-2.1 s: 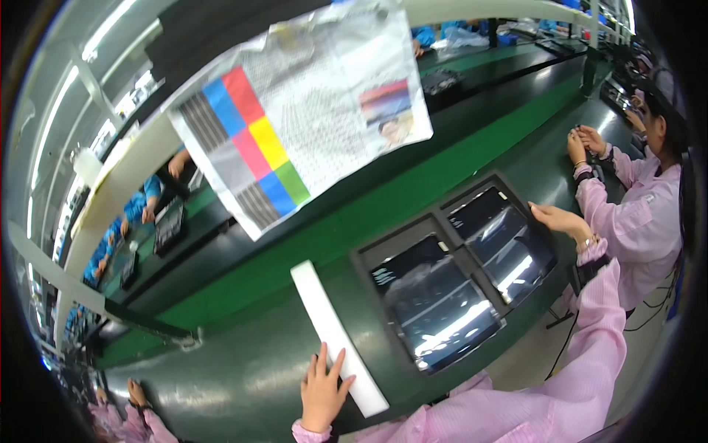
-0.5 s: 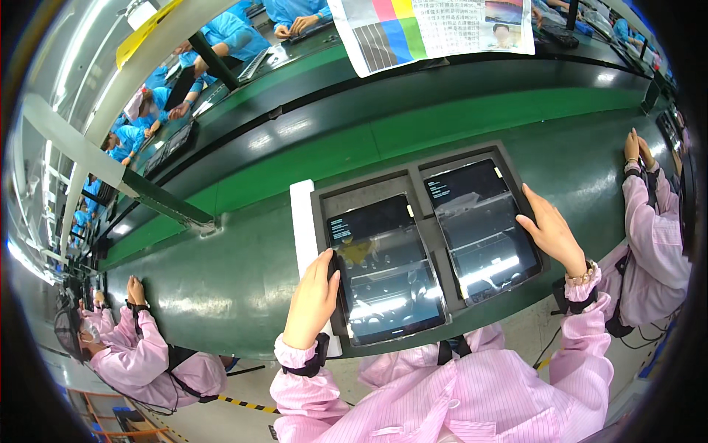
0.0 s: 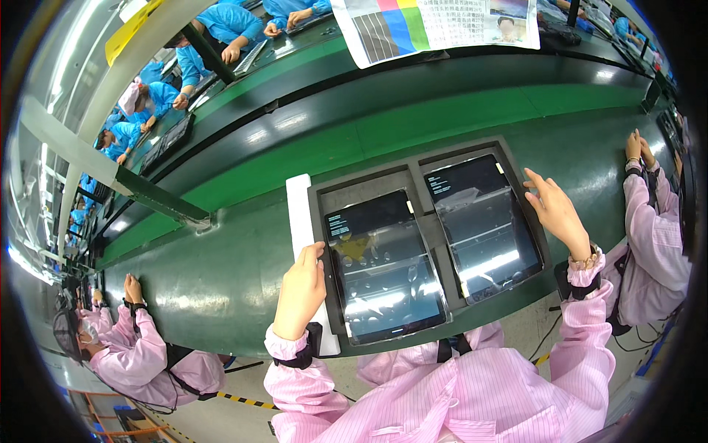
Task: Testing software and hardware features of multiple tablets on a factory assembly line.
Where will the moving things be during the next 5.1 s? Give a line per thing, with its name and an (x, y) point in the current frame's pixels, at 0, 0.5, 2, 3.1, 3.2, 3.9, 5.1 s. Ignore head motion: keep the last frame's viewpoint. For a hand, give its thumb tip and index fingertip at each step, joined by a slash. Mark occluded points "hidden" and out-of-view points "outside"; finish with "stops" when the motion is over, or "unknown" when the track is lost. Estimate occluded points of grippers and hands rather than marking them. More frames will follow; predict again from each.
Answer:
black tablet: (386, 268) (386, 268) (386, 268) (383, 263) (379, 265) (403, 249) (386, 253)
left hand: (322, 267)/(323, 249) (332, 266)/(334, 244) (337, 343)/(336, 323) (323, 307)/(344, 297) (321, 307)/(337, 296) (338, 320)/(343, 298) (333, 312)/(328, 292)
right hand: (532, 199)/(532, 173) (532, 200)/(531, 171) (512, 197)/(509, 166) (499, 210)/(474, 191) (499, 207)/(477, 184) (513, 181)/(521, 124) (500, 193)/(467, 182)

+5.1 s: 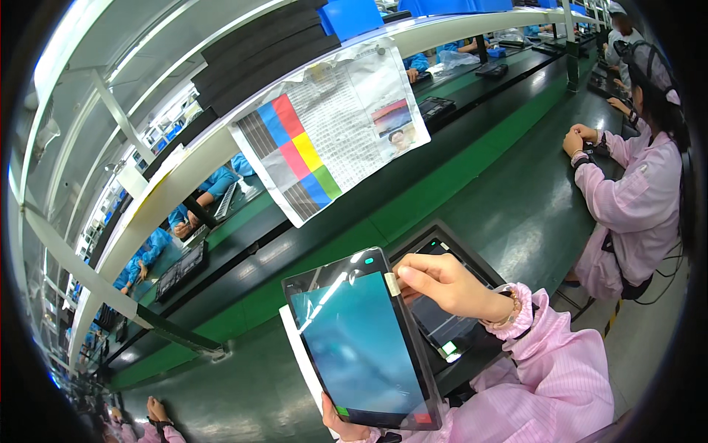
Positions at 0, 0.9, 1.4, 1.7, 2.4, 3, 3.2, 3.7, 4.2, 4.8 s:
black tablet: (360, 346) (360, 259) (334, 348) (308, 375) (322, 371) (320, 369) (318, 374) (303, 377) (297, 397) (323, 360)
left hand: (336, 399)/(331, 387) (329, 339)/(339, 311) (337, 364)/(359, 348) (319, 377)/(338, 365) (320, 378)/(339, 366) (324, 371)/(343, 359) (323, 372)/(342, 360) (317, 381)/(336, 369) (315, 387)/(334, 375) (316, 379)/(333, 364)
right hand: (402, 284)/(384, 283) (417, 194)/(397, 197) (378, 341)/(354, 318) (362, 390)/(344, 382) (326, 374)/(298, 322) (317, 378)/(317, 370) (324, 383)/(324, 381) (324, 394)/(296, 374) (339, 387)/(306, 379) (360, 348)/(331, 321)

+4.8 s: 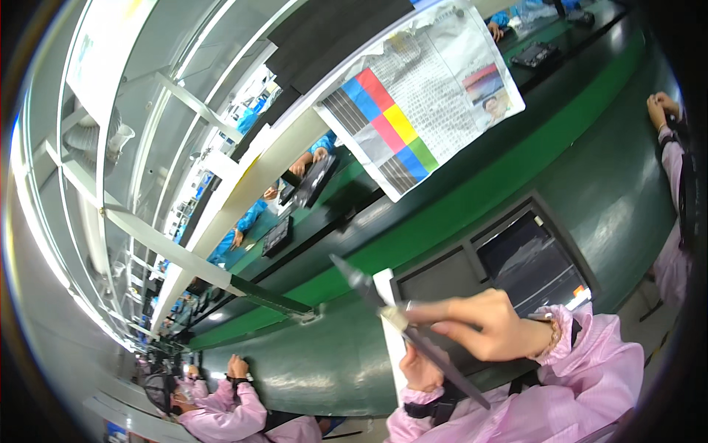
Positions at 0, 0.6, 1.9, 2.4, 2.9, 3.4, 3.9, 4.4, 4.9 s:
black tablet: (409, 332) (448, 199) (449, 191) (448, 190) (447, 191) (451, 204) (461, 257) (469, 255) (463, 238)
left hand: (399, 348)/(418, 335) (418, 274)/(426, 249) (456, 283)/(431, 238) (456, 283)/(431, 239) (457, 284)/(433, 240) (452, 295)/(434, 252) (422, 276)/(432, 268) (436, 318)/(440, 303) (452, 337)/(458, 332)
right hand: (445, 331)/(422, 302) (505, 162)/(482, 158) (510, 149)/(487, 145) (511, 149)/(487, 143) (512, 151)/(488, 146) (521, 163)/(496, 154) (527, 226)/(505, 217) (535, 229)/(512, 218) (544, 213)/(515, 200)

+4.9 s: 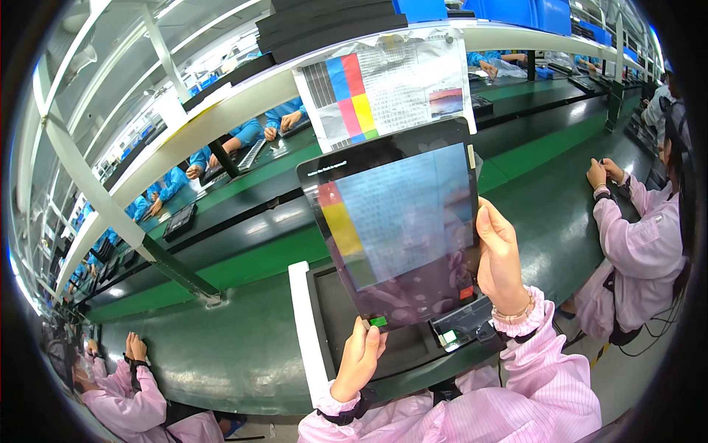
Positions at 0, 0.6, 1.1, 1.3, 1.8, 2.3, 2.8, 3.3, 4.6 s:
black tablet: (400, 227) (392, 224) (393, 224) (394, 224) (390, 247) (405, 282) (433, 303) (391, 318) (353, 327)
left hand: (376, 330)/(381, 327) (374, 328)/(380, 326) (374, 328)/(379, 327) (376, 327)/(379, 327) (332, 325)/(355, 304) (335, 342)/(357, 332) (349, 349)/(374, 345) (332, 363)/(356, 357) (339, 406)/(309, 381)
right hand: (486, 208)/(458, 196) (485, 207)/(456, 198) (485, 208)/(457, 197) (487, 208)/(457, 197) (477, 227)/(449, 219) (470, 209)/(438, 208) (456, 220)/(410, 238) (416, 322)/(403, 297) (520, 289)/(524, 277)

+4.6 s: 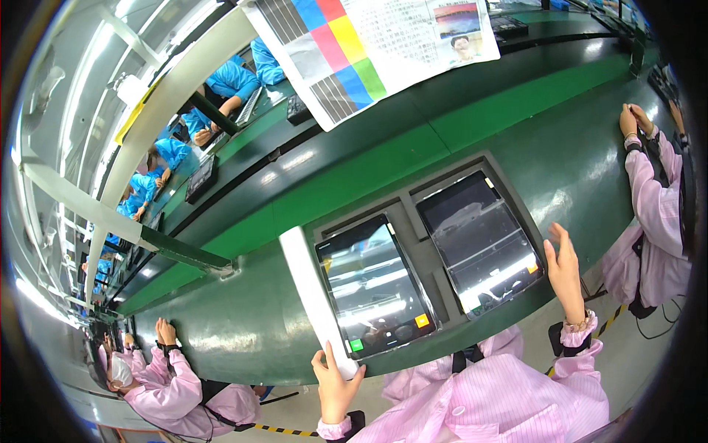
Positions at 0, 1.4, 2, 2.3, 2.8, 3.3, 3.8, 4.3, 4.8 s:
black tablet: (480, 244) (433, 265) (444, 261) (447, 260) (361, 296) (425, 286) (416, 304) (394, 315) (383, 316)
white foam strip: (315, 302) (408, 262) stops
left hand: (359, 371)/(326, 347) (372, 369)/(350, 357) (347, 356)/(331, 344) (353, 354)/(337, 342) (385, 335)/(411, 297) (366, 333)/(375, 310) (357, 338)/(365, 317) (351, 338)/(360, 319) (359, 330)/(367, 322)
right hand: (550, 247)/(554, 232) (520, 231)/(521, 218) (521, 212)/(513, 217) (517, 211)/(508, 215) (534, 220)/(523, 211) (493, 228)/(473, 208) (491, 191)/(487, 216) (474, 228)/(449, 222) (438, 279)/(443, 268)

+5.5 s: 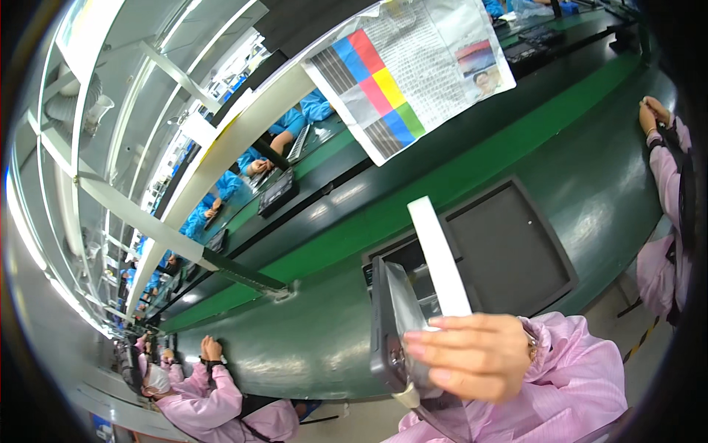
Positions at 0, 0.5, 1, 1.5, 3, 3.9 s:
black tablet: (404, 343) (387, 360) (387, 364) (421, 348) (438, 158) (438, 153)
left hand: (411, 368)/(421, 361) (393, 376)/(403, 368) (390, 381)/(401, 373) (407, 359)/(424, 348) (444, 257)/(409, 209) (440, 243)/(413, 199)
right hand: (440, 374)/(439, 372) (433, 411)/(431, 404) (459, 425)/(455, 412) (472, 391)/(473, 378) (499, 115)/(485, 85) (488, 109)/(475, 85)

